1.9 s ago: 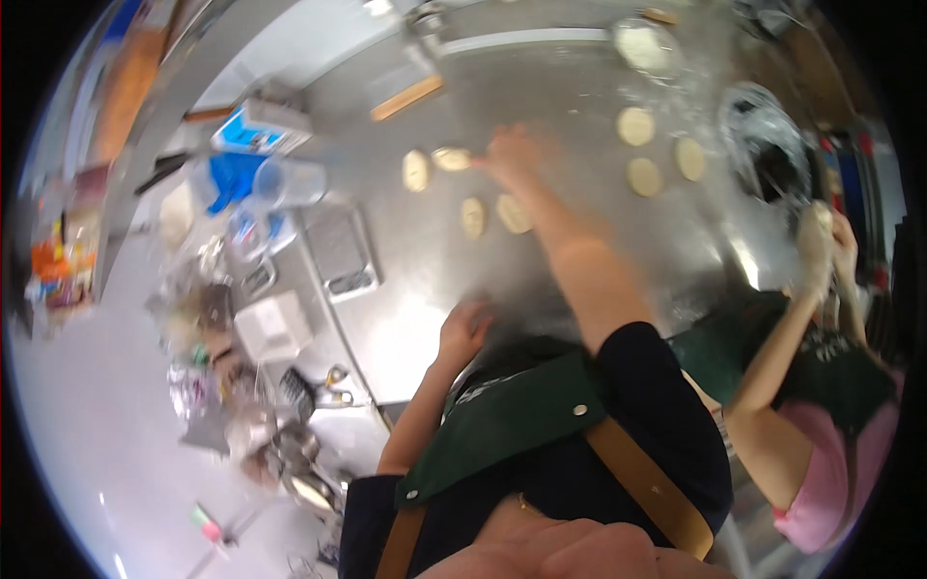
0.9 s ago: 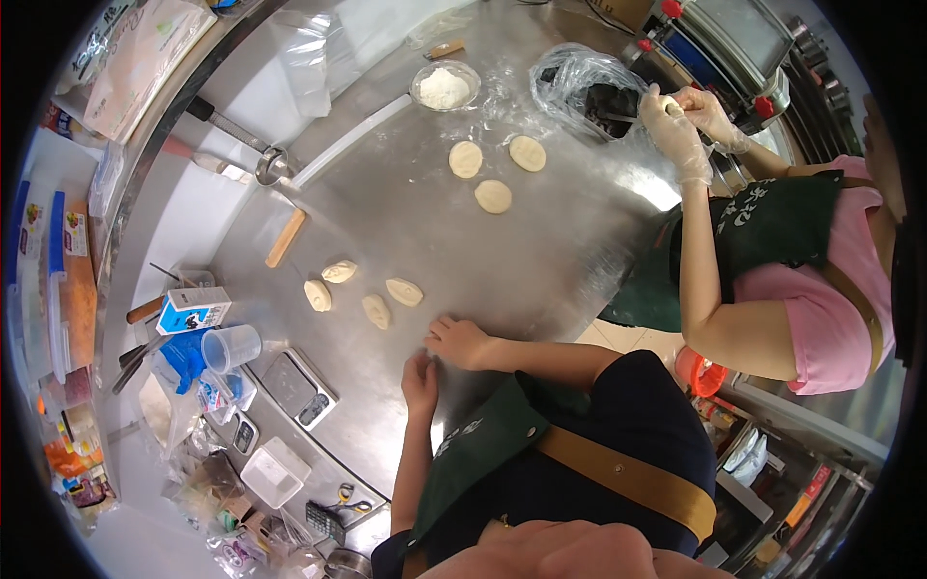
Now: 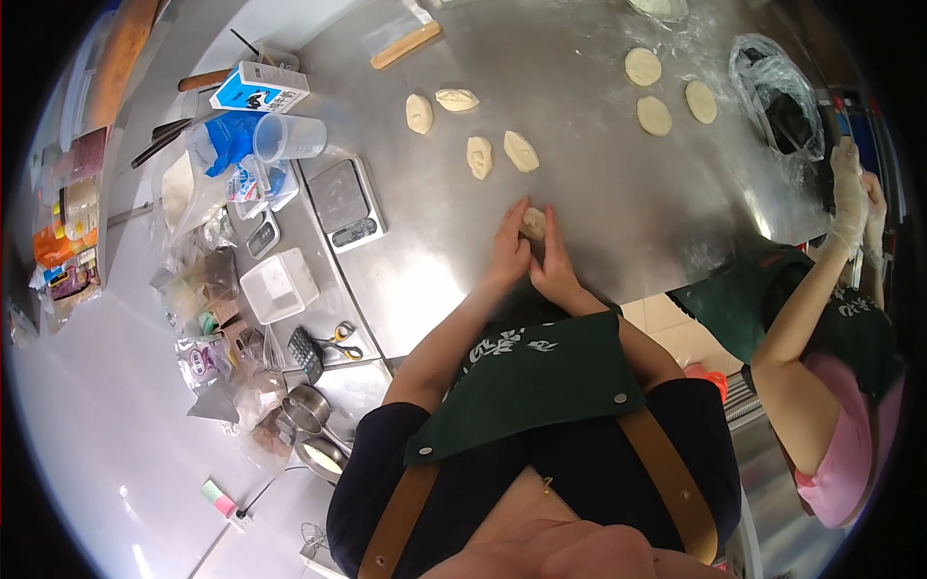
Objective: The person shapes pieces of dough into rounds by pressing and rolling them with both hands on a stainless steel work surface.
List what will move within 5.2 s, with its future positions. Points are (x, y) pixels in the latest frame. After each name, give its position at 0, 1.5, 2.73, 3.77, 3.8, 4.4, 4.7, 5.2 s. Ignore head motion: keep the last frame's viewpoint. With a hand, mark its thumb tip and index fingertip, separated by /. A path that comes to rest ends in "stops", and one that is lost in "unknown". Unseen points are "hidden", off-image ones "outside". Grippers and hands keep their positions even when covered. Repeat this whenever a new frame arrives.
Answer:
pale dough piece: (533, 223) (528, 218) (528, 221) (540, 239) (542, 235) (564, 228) (568, 228) (571, 207)
left hand: (518, 243)/(524, 201) (527, 253)/(521, 216) (526, 258)/(524, 220) (526, 242)/(521, 233) (527, 239)/(522, 230) (549, 225)/(550, 215) (553, 216)/(548, 198) (561, 205)/(565, 186)
right hand: (528, 255)/(551, 211) (531, 256)/(525, 217) (530, 264)/(527, 221) (535, 247)/(537, 226) (533, 246)/(531, 229) (559, 226)/(552, 216) (561, 231)/(554, 216) (576, 214)/(597, 187)

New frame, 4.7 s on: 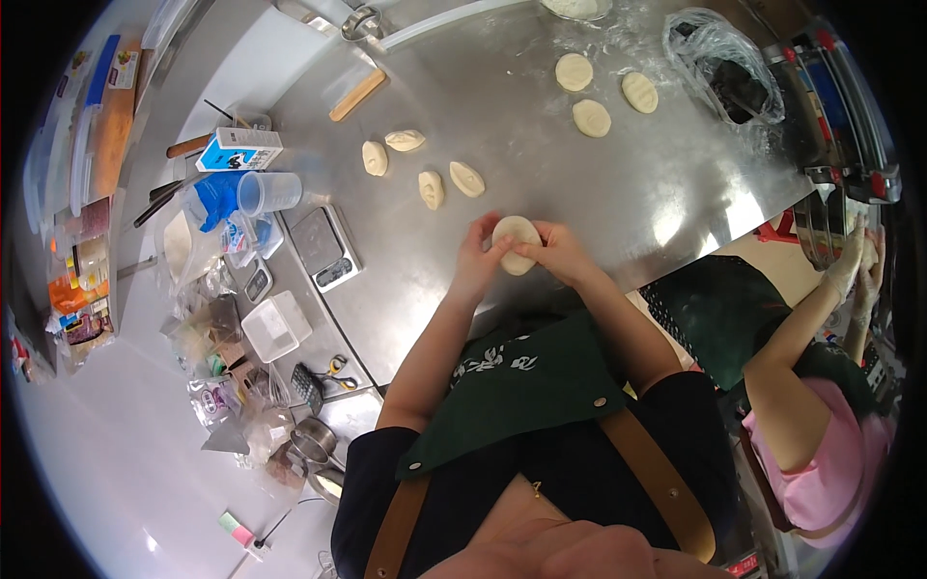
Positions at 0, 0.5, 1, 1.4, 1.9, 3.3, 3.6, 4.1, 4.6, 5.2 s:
pale dough piece: (516, 243) (530, 214) (551, 212) (551, 219) (559, 190) (581, 169) stops
pale dough piece: (466, 178) (466, 178) (466, 178) (466, 178) (466, 178) (465, 176) (467, 170) (466, 167) (452, 204) (468, 267)
left hand: (505, 235)/(501, 218) (511, 222)/(515, 205) (535, 231)/(520, 190) (551, 254)/(541, 210) (549, 237)/(541, 197) (461, 286)/(454, 274) unknown
right hand: (513, 248)/(507, 234) (528, 229)/(547, 200) (579, 186)/(520, 191) (574, 195)/(518, 203) (543, 204)/(528, 199) (473, 189)/(478, 161) (469, 179)/(474, 154) (465, 179)/(469, 155) (458, 210)/(453, 200) (464, 277)/(467, 250)

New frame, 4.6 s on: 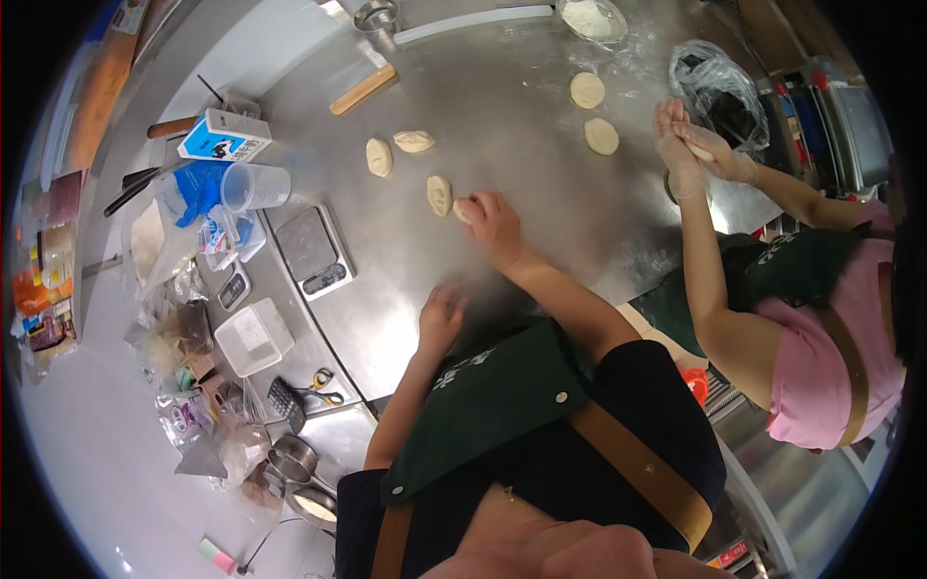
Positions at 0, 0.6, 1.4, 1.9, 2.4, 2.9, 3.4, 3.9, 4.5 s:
pale dough piece: (466, 210) (475, 277) (466, 264) stops
left hand: (464, 300)/(459, 284) (455, 267)/(474, 264) (454, 271)/(446, 255) (461, 278)/(450, 248) (466, 277)/(450, 247) (470, 284)/(453, 254) (476, 301)/(463, 264) (482, 297)/(470, 261) (480, 302)/(471, 268)
right hand: (466, 217)/(463, 206) (468, 286)/(471, 259) (489, 272)/(477, 248) (482, 284)/(487, 244) (490, 281)/(489, 244) (486, 288)/(485, 250) (487, 296)/(479, 262) (486, 296)/(474, 263) (484, 303)/(473, 270)

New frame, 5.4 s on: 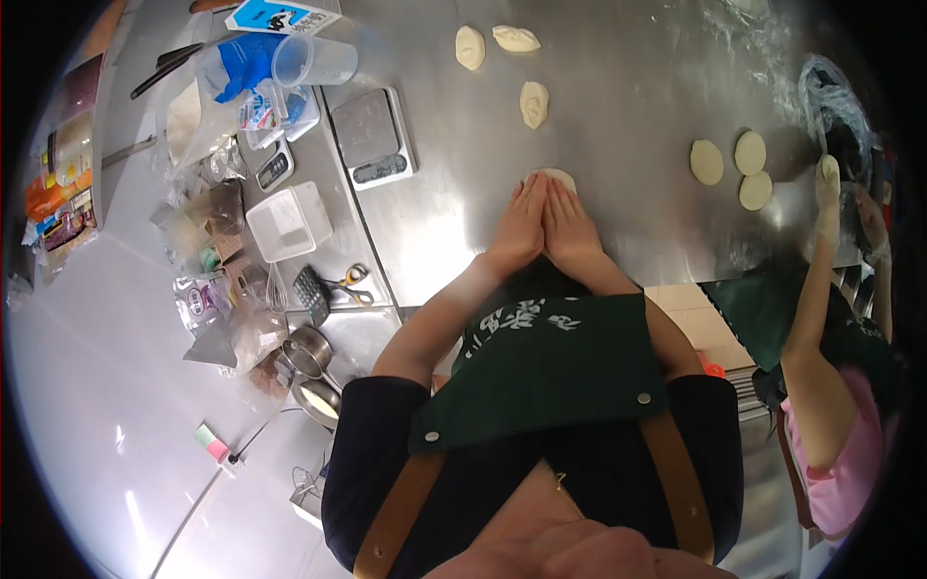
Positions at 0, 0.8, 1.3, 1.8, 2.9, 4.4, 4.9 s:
pale dough piece: (550, 187) (553, 192) (561, 214) (586, 220) (570, 211) (581, 205) (613, 213)
left hand: (537, 213)/(539, 176) (542, 189)/(538, 181) (544, 221)/(548, 208) (575, 263)/(587, 217) (555, 205)/(562, 195) (584, 199)/(584, 172) (632, 267)/(640, 207)
right hand: (543, 229)/(544, 188) (557, 196)/(560, 181) (574, 226)/(571, 223) (632, 194)/(576, 191) (567, 212)/(561, 186) (589, 209)/(598, 183) (658, 197)/(603, 187)

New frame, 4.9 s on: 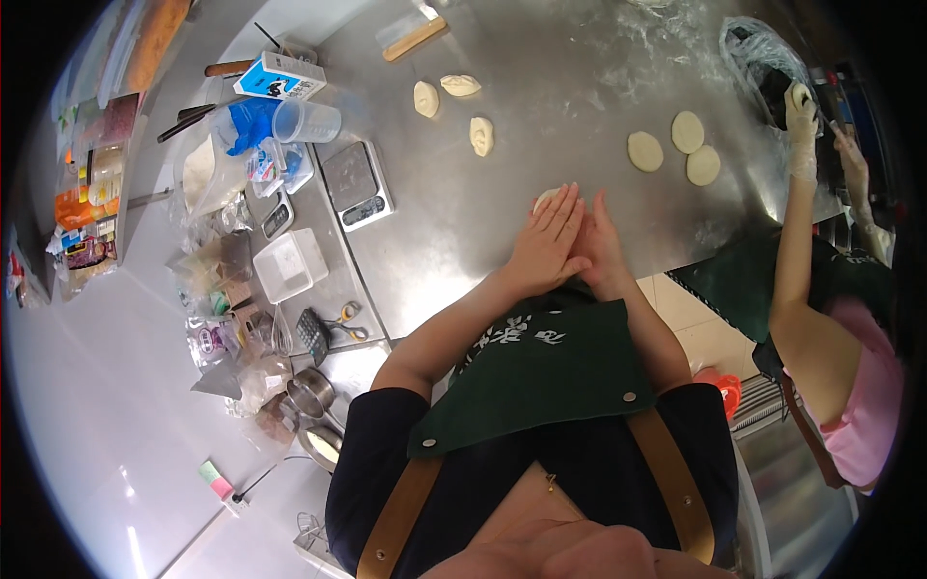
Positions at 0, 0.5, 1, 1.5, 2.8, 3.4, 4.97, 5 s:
pale dough piece: (552, 207) (638, 133) (641, 108) stops
pale dough piece: (481, 136) (481, 136) (481, 136) (481, 136) (490, 139) (500, 192) (505, 186) (505, 186)
left hand: (588, 259)/(582, 200) (530, 235)/(526, 216) (520, 257)/(516, 244) (519, 260)/(515, 246) (500, 158)/(496, 136) (497, 223)/(476, 190) (509, 201)/(500, 175) (509, 200)/(500, 174)
right hand: (600, 191)/(548, 193) (637, 124)/(635, 120) (642, 101)/(641, 94) (647, 100)/(642, 87) (567, 205)/(567, 193) (523, 206)/(532, 178) (520, 216)/(524, 178) (517, 217)/(523, 178)

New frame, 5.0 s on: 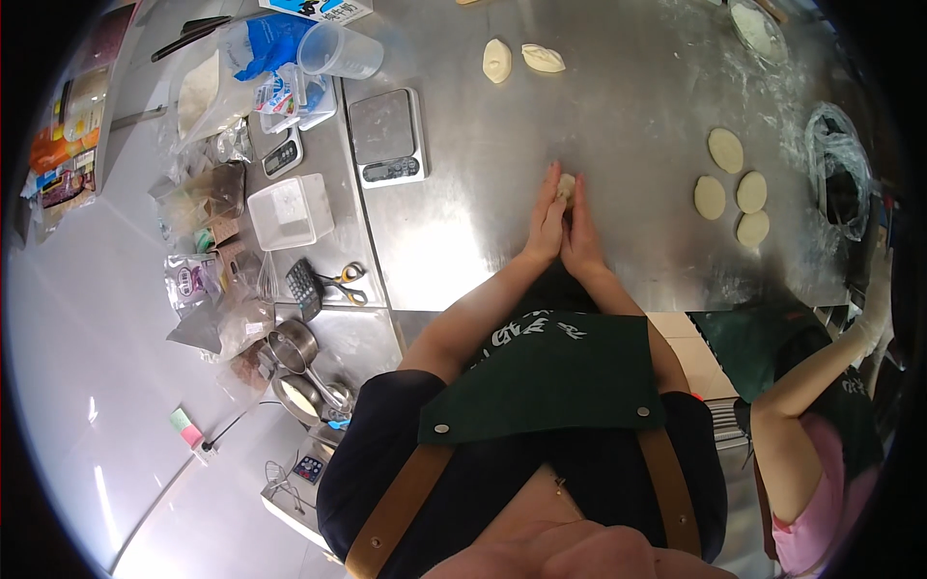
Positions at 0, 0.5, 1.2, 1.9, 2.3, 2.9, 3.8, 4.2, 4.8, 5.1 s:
left hand: (559, 198)/(555, 166) (550, 222)/(554, 177) (559, 218)/(557, 177) (534, 206)/(535, 169) (548, 180)/(541, 170) (555, 179)/(558, 167) (552, 225)/(556, 186) (557, 218)/(558, 177) (545, 181)/(542, 170) (546, 198)/(547, 188)
right hand: (562, 218)/(581, 180) (565, 223)/(567, 189) (560, 226)/(562, 184) (548, 232)/(556, 188) (577, 191)/(583, 172) (573, 195)/(573, 173) (554, 227)/(560, 189) (556, 223)/(559, 182) (566, 187)/(569, 171) (559, 205)/(562, 187)

